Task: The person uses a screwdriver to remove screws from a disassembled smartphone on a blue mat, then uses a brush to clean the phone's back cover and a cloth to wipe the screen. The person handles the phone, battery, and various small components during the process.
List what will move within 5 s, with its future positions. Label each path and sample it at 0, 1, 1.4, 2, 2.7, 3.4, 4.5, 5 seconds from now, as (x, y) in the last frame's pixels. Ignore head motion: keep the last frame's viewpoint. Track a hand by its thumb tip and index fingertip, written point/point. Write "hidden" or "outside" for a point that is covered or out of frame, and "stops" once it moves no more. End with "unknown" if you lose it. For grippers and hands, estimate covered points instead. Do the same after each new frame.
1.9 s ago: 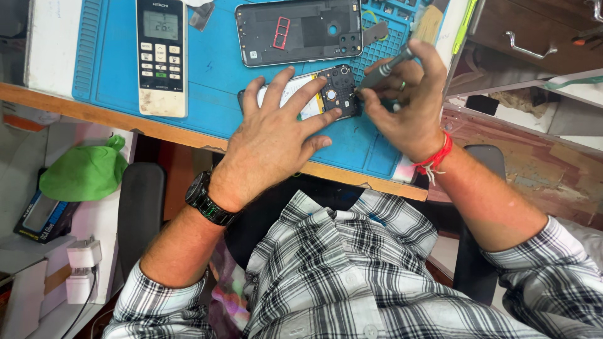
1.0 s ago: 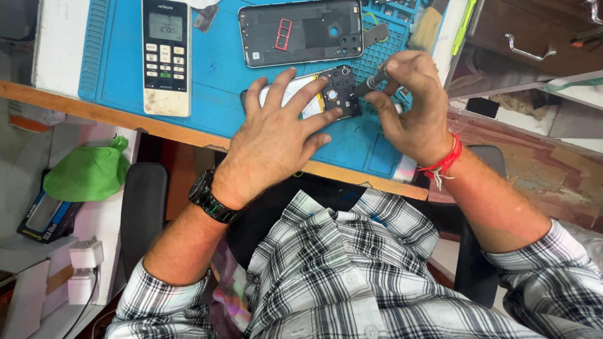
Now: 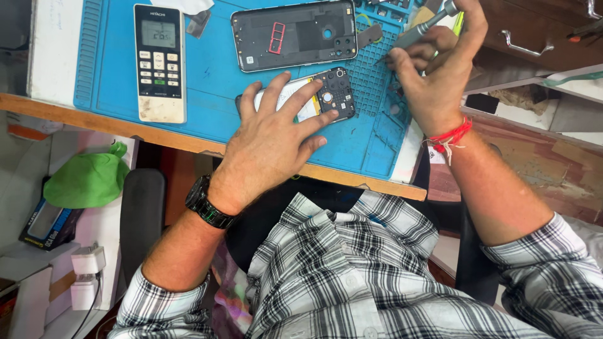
grey precision screwdriver: (416, 33) (383, 71) (382, 73) (366, 115) (361, 104) stops
right hand: (400, 55)/(459, 14) (366, 93)/(408, 38) (365, 96)/(408, 42) (369, 116)/(373, 110) (360, 114)/(369, 95) (364, 116)/(373, 104) (366, 114)/(375, 101) (359, 120)/(375, 94)

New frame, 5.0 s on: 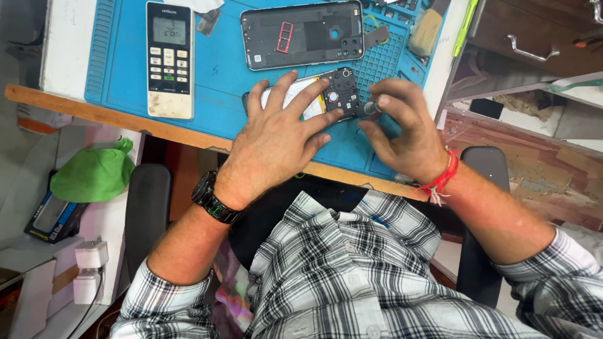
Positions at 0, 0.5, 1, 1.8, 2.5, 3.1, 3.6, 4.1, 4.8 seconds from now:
grey precision screwdriver: (370, 108) (404, 7) (415, 7) (371, 6) (284, 6) outside outside (375, 3) (458, 33)
right hand: (366, 120)/(384, 94) (398, 25)/outside (404, 26)/outside (363, 22)/outside (281, 25)/outside (259, 2)/outside (255, 11)/(265, 2) (357, 25)/outside (446, 35)/(456, 27)

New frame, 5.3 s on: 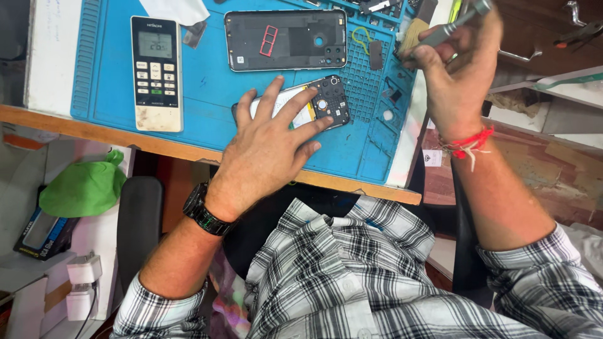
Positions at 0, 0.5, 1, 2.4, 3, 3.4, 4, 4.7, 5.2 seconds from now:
grey precision screwdriver: (445, 32) (426, 34) (412, 53) (386, 70) (387, 70) (369, 96) (368, 97) (368, 97) (444, 29)
left hand: (317, 148)/(328, 124) (317, 148)/(328, 123) (318, 148)/(327, 124) (318, 145)/(319, 106) (318, 146)/(309, 100) (316, 144)/(314, 109) (315, 146)/(319, 126) stops
right hand: (420, 53)/(474, 8) (410, 51)/(468, 13) (397, 65)/(450, 22) (370, 84)/(416, 43) (371, 86)/(418, 45) (357, 109)/(384, 78) (367, 103)/(391, 78) (369, 103)/(387, 82) (424, 58)/(494, 12)

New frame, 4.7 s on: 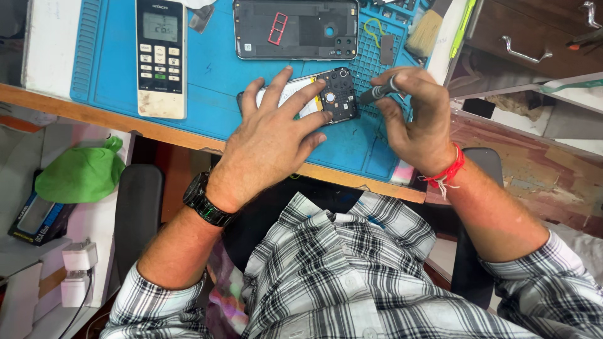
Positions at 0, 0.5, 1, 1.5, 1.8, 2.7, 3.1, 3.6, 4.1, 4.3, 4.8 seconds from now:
grey precision screwdriver: (378, 91) (456, 25) (419, 33) (423, 35) (399, 48) (381, 55) (356, 75) stops
right hand: (377, 98)/(399, 76) (433, 54)/(509, 9) (402, 56)/(465, 15) (402, 53)/(467, 11) (385, 69)/(444, 18) (368, 76)/(419, 30) (357, 89)/(379, 63) (359, 83)/(373, 63) (359, 80)/(377, 56) (350, 86)/(374, 59) (363, 75)/(366, 63)

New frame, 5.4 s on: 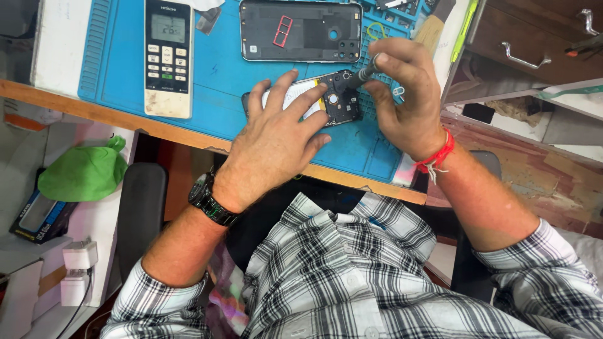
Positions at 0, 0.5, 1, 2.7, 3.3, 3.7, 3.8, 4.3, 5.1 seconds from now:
grey precision screwdriver: (364, 73) (364, 74) (407, 40) (356, 34) (355, 34) (354, 34) (354, 35) (355, 34) (338, 65)
right hand: (362, 83)/(381, 58) (366, 84)/(382, 59) (390, 59)/(446, 15) (347, 52)/(392, 0) (346, 50)/outside (347, 51)/outside (346, 51)/outside (345, 50)/outside (342, 73)/(350, 44)

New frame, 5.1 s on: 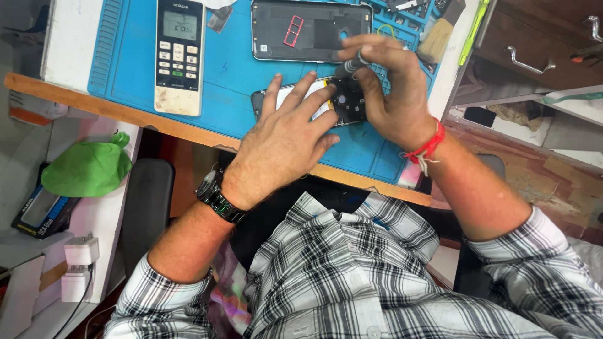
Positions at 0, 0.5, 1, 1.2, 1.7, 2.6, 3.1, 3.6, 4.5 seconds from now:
grey precision screwdriver: (351, 65) (350, 60) (345, 55) (418, 13) (430, 44) (413, 46) (401, 43) (385, 39) (380, 43)
right hand: (353, 73)/(364, 44) (349, 69)/(363, 42) (341, 75)/(365, 28) (401, 39)/outside (413, 66)/(473, 18) (402, 63)/(457, 16) (385, 60)/(441, 15) (370, 57)/(426, 10) (360, 63)/(412, 20)

